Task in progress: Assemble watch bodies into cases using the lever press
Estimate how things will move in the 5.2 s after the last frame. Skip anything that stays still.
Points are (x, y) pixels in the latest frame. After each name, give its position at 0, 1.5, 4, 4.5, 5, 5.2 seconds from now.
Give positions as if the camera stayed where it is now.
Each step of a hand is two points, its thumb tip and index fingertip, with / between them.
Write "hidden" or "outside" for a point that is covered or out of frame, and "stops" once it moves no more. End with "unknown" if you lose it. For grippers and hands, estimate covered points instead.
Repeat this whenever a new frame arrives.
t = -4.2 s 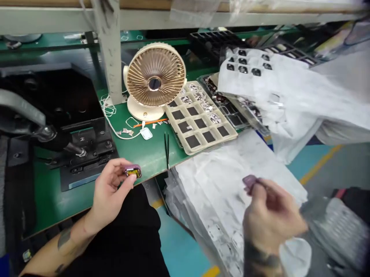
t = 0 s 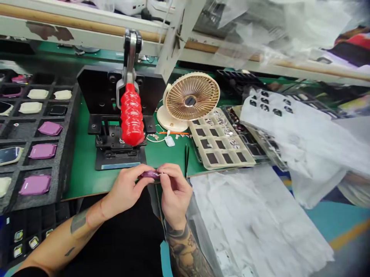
black tweezers: (187, 159) (187, 159) (187, 159) (185, 158) (187, 172) (171, 179)
purple watch body: (151, 175) (107, 182) hidden hidden hidden hidden
purple watch case cover: (151, 174) (107, 181) hidden hidden hidden hidden
purple cased watch: hidden (112, 144) (37, 80) (43, 80) stops
cream watch body: (9, 156) (9, 156) (9, 156) (56, 174) (109, 195) (132, 171)
left hand: (151, 176)/(156, 175) (116, 189)/(115, 167) (35, 82)/(39, 78) unknown
right hand: (160, 172)/(157, 171) (138, 159)/(127, 145) unknown

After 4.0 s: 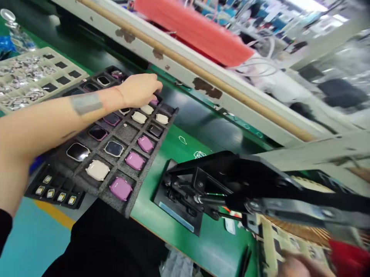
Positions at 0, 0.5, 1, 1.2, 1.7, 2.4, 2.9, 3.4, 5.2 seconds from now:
black tweezers: (245, 262) (242, 265) outside outside outside (225, 261) (223, 262) (206, 245) (244, 263)
cream watch body: (114, 148) (137, 195) (173, 265) (186, 239) (184, 228) (183, 228) (181, 223) (185, 225) (182, 254)

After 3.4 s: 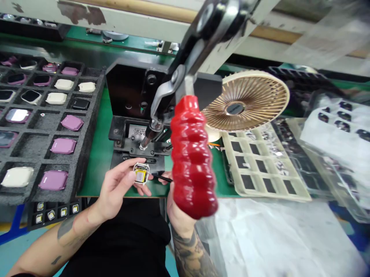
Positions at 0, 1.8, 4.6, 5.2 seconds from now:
black tweezers: (164, 178) (210, 173) stops
cream watch body: (141, 173) (142, 196) (137, 162) (136, 171)
cream watch case cover: hidden hidden (158, 188) (123, 170)
left hand: (137, 172)/(144, 161) (157, 199)/(160, 192) (129, 172)/(131, 154) (118, 170)/(121, 162)
right hand: (169, 182)/(167, 180) (274, 146)/(274, 143) (163, 191)/(167, 185) (132, 178)/(130, 162)

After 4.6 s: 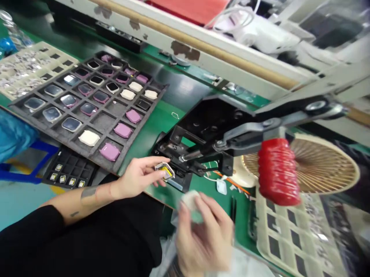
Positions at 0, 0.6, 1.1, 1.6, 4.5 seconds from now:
red-handled press lever: (278, 171) (278, 171) (278, 171) outside (299, 202)
cream watch body: (165, 171) (162, 173) (162, 177) (157, 168) hidden
cream watch case cover: (190, 202) (162, 171) (162, 176) (157, 167) hidden
left hand: (168, 176)/(168, 162) (159, 170)/(163, 164) (158, 176)/(167, 166) (160, 177)/(157, 165) unknown
right hand: (191, 206)/(205, 203) (165, 182)/(173, 168) (190, 184)/(191, 175) (326, 199)/(309, 152) (230, 221)/(226, 210)

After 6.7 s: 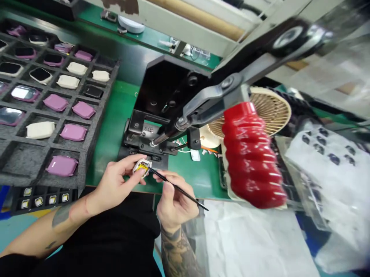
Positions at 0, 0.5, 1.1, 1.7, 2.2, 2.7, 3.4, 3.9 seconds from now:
black tweezers: (178, 189) (176, 177) (182, 183) (260, 234) (264, 90) (206, 175) (204, 179) (204, 179)
cream watch body: (142, 167) (142, 168) (141, 167) (149, 173) (151, 179) (166, 181) (167, 187) (167, 188)
left hand: (146, 170)/(148, 158) (144, 172)/(147, 158) (143, 172)/(146, 155) (148, 176)/(152, 159) (146, 183)/(152, 163) (167, 183)/(171, 177) (164, 188)/(175, 184) (163, 189)/(175, 184)
right hand: (165, 180)/(167, 177) (165, 175)/(160, 170) (170, 179)/(175, 175) (255, 231)/(246, 227) (266, 102)/(257, 94) (211, 184)/(203, 175) (273, 163)/(263, 156) (271, 164)/(263, 156)

